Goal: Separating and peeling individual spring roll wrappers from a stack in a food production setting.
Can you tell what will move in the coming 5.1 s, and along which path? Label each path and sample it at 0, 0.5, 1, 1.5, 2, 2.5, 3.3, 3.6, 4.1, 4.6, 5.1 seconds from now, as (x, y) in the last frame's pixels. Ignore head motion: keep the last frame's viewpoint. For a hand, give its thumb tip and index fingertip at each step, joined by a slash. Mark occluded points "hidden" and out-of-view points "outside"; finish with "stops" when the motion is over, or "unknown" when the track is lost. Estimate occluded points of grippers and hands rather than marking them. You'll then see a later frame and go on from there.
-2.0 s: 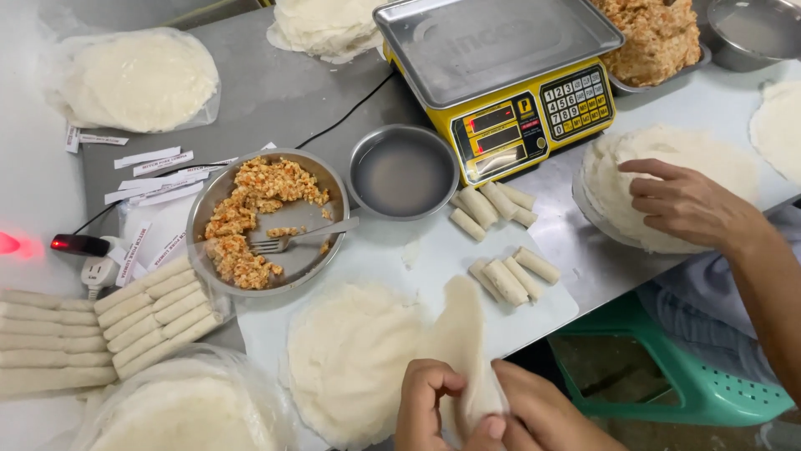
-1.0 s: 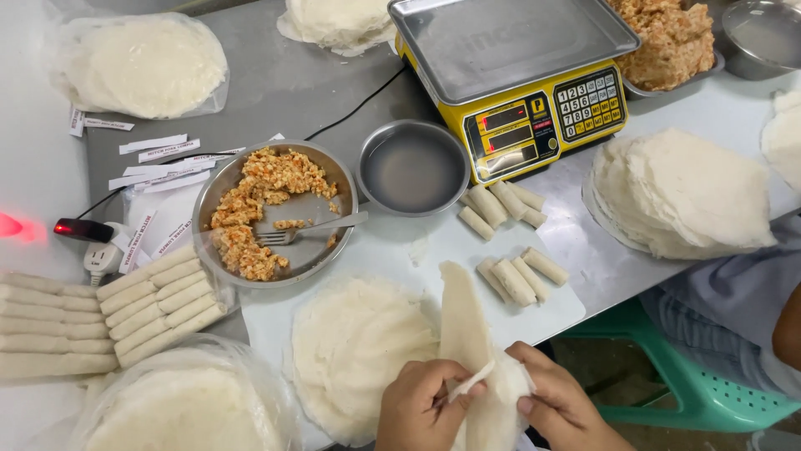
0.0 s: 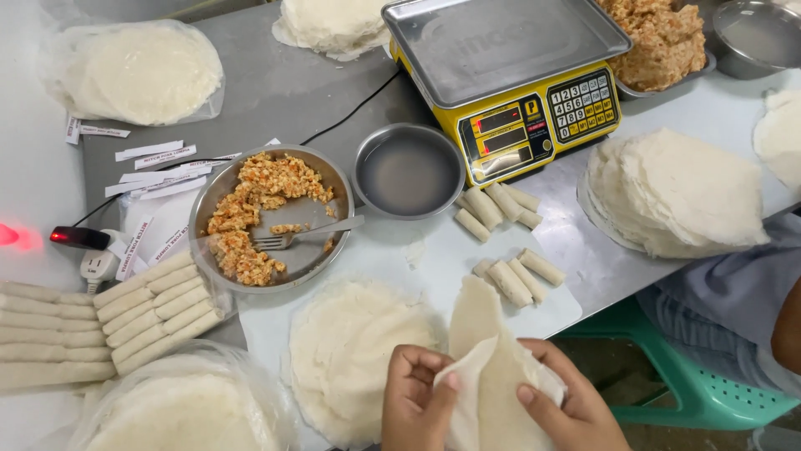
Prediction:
thin stack of spring roll wrappers: (494, 376) (494, 396) (489, 390) (489, 381) (501, 387) (492, 375) (520, 390) (506, 401) (511, 402) (511, 400) (480, 385)
left hand: (454, 376)/(438, 370) (468, 384)/(449, 408) (459, 383)/(441, 404) (506, 408)/(459, 385) (425, 405)/(443, 406) (467, 401)/(458, 404) (454, 407)/(435, 359) (465, 376)/(454, 368) (442, 382)/(454, 359) (465, 377)/(441, 392) (458, 407)/(470, 406)
right hand: (517, 378)/(505, 351) (530, 412)/(516, 373) (514, 389)/(490, 373) (517, 408)/(485, 384) (552, 399)/(518, 372) (522, 380)/(513, 333) (565, 383)/(551, 387) (549, 412)/(542, 416) (561, 415)/(549, 416) (553, 397)/(538, 397) (524, 405)/(493, 366)

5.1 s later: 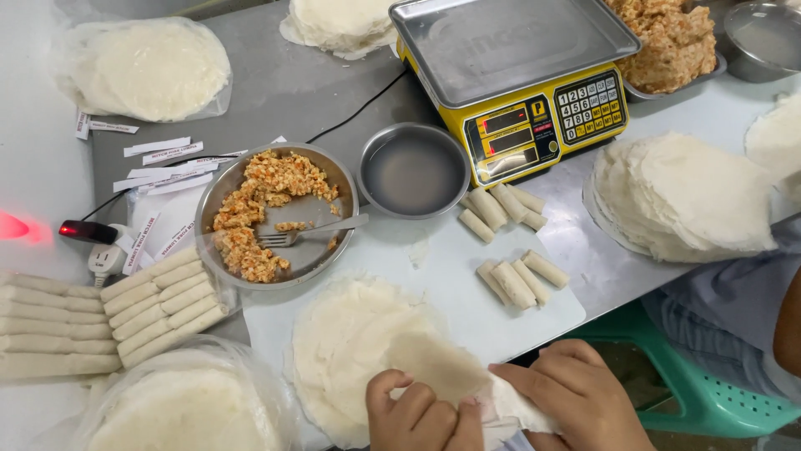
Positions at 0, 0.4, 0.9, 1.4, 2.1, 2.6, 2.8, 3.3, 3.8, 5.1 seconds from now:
thin stack of spring roll wrappers: (482, 386) (512, 394) (509, 402) (486, 371) (492, 385) (500, 398) (526, 390) (588, 387) (650, 370) (472, 357)
single round spring roll wrapper: hidden hidden hidden hidden hidden (470, 398) (465, 392) (423, 395) (371, 362) (365, 361)
left hand: (460, 407)/(471, 406) (456, 388)/(438, 382) (440, 375)/(444, 394) (474, 384)/(464, 410) (516, 431)/(467, 392) (424, 403)/(447, 391) (417, 391)/(428, 380) (356, 374)/(357, 376) (362, 352)/(354, 375) (501, 391)/(472, 356)
right hand: (526, 406)/(496, 367) (555, 393)/(532, 380) (560, 403)/(535, 389) (504, 378)/(497, 339) (512, 398)/(519, 408) (514, 385)/(509, 371) (564, 368)/(556, 368) (658, 353)/(648, 367) (698, 341)/(691, 371) (507, 370)/(481, 333)

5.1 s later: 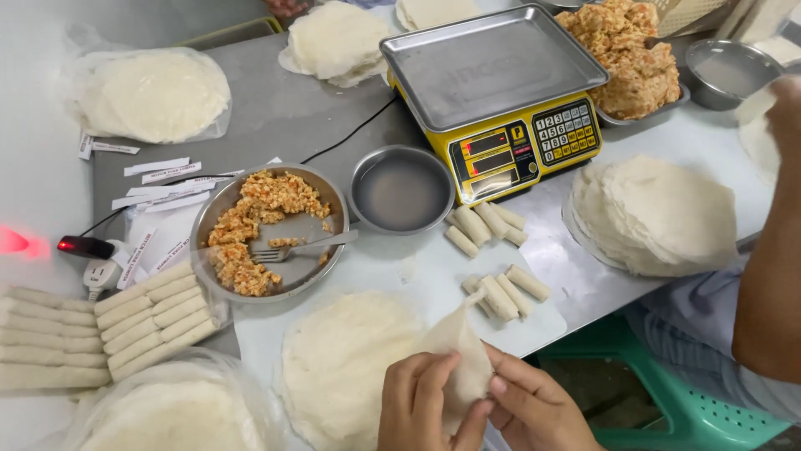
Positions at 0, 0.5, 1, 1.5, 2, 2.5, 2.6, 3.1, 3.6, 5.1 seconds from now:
thin stack of spring roll wrappers: (458, 363) (452, 361) (463, 375) (469, 386) (473, 385) (464, 393) (462, 399) (457, 387) (470, 379) (458, 367)
left hand: (484, 394)/(456, 360) (454, 388)/(457, 389) (438, 392)/(437, 369) (459, 373)/(438, 397) (460, 383)/(448, 406) (479, 420)/(454, 390) (480, 411)/(454, 399) (441, 381)/(432, 400) (433, 375)/(422, 379) (430, 360)/(420, 370)
right hand: (492, 377)/(467, 343) (478, 398)/(486, 401) (478, 378)/(475, 355) (494, 403)/(481, 382) (473, 380)/(472, 379) (485, 385)/(482, 386) (484, 400)/(482, 403) (485, 397)/(475, 378) (488, 377)/(472, 370) (497, 390)/(497, 366)

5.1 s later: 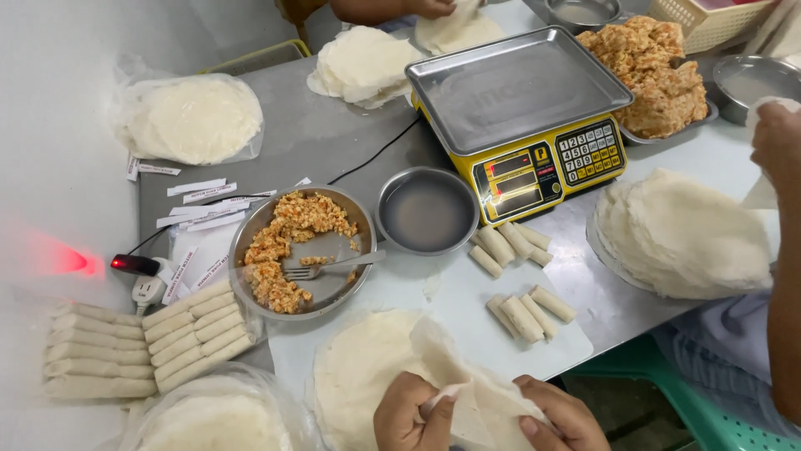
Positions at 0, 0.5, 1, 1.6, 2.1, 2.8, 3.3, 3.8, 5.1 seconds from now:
thin stack of spring roll wrappers: (482, 395) (502, 394) (500, 402) (500, 391) (495, 415) (499, 424) (489, 393) (493, 409) (588, 372)
single round spring roll wrapper: hidden (461, 394) (454, 403) (457, 400) (468, 414) (454, 415) (478, 412) (471, 428) (416, 392)
left hand: (454, 388)/(445, 398) (440, 384)/(425, 411) (456, 387)/(442, 406) (436, 390)/(429, 408) (491, 414)/(451, 424) (462, 405)/(443, 422) (470, 408)/(474, 426) (466, 413)/(464, 432) (377, 377)/(375, 392)
right hand: (521, 418)/(520, 393) (520, 391)/(517, 368) (533, 414)/(522, 388) (517, 396)/(505, 372) (512, 430)/(508, 421) (541, 433)/(519, 415) (516, 411)/(518, 366) (525, 412)/(520, 401) (635, 370)/(634, 379)

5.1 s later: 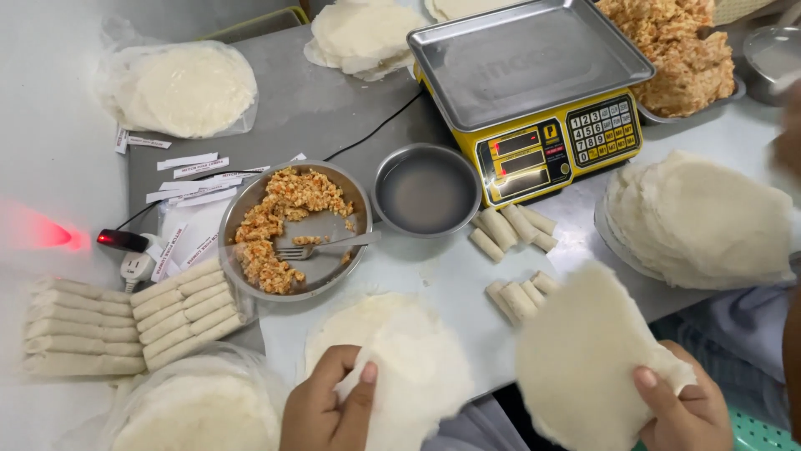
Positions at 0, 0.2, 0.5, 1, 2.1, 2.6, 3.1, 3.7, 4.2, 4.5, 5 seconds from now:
thin stack of spring roll wrappers: (591, 366) (552, 373) (506, 378) (467, 359) (469, 356) (463, 356) (447, 355) (442, 360) (474, 372) (450, 362) (454, 361)
single round spring roll wrapper: (411, 382) (389, 379) (363, 367) stops
single round spring roll wrapper: hidden hidden hidden hidden hidden hidden hidden hidden (440, 374) (434, 370) (463, 378)
left hand: (369, 367)/(367, 381) (341, 353)/(330, 345) (438, 389)/(434, 367) (480, 395)/(471, 399) (489, 410)/(463, 413) (445, 380)/(437, 414) (435, 378)/(429, 399) (424, 368)/(421, 395) (421, 364)/(405, 397) (454, 371)/(442, 368) (439, 383)/(433, 399)
right hand: (641, 366)/(639, 375) (608, 370)/(602, 354) (541, 349)/(523, 358) (501, 392)/(506, 402) (484, 418)/(473, 390) (492, 408)/(484, 404) (468, 386)/(453, 372) (465, 404)/(454, 396) (498, 369)/(487, 349) (484, 388)/(462, 369) (483, 365)/(472, 355)

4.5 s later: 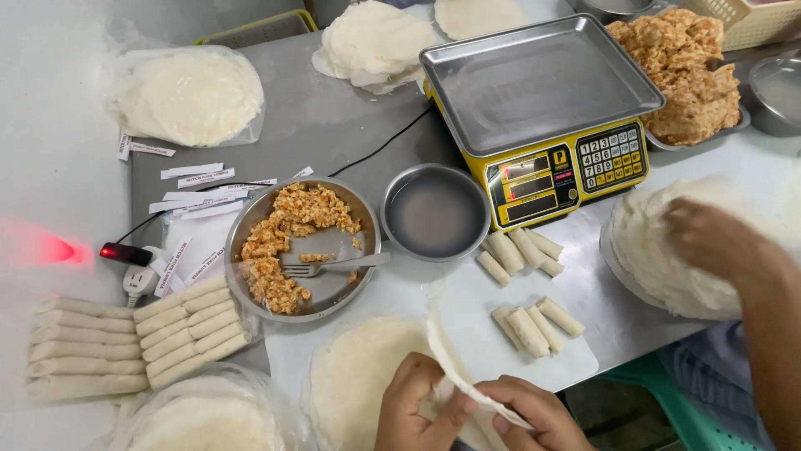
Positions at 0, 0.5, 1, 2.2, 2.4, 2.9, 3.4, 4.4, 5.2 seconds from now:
thin stack of spring roll wrappers: (463, 382) (467, 382) (473, 381) (478, 396) (476, 400) (471, 392) (484, 412) hidden (570, 405)
single round spring roll wrapper: (448, 391) (477, 401) (453, 399) (452, 400) (454, 404) (461, 405) (439, 399) (333, 397) (389, 382)
left hand: (469, 393)/(455, 388) (454, 405)/(448, 420) (474, 409)/(447, 380) (498, 427)/(450, 380) (427, 402)/(441, 399) (449, 400)/(447, 422) (467, 394)/(441, 399) (267, 377)/(264, 399) (404, 376)/(371, 332)
right hand: (496, 409)/(473, 388) (494, 385)/(483, 375) (503, 424)/(477, 388) (521, 408)/(483, 392) (517, 406)/(484, 390) (506, 401)/(482, 389) (509, 407)/(488, 393) unknown

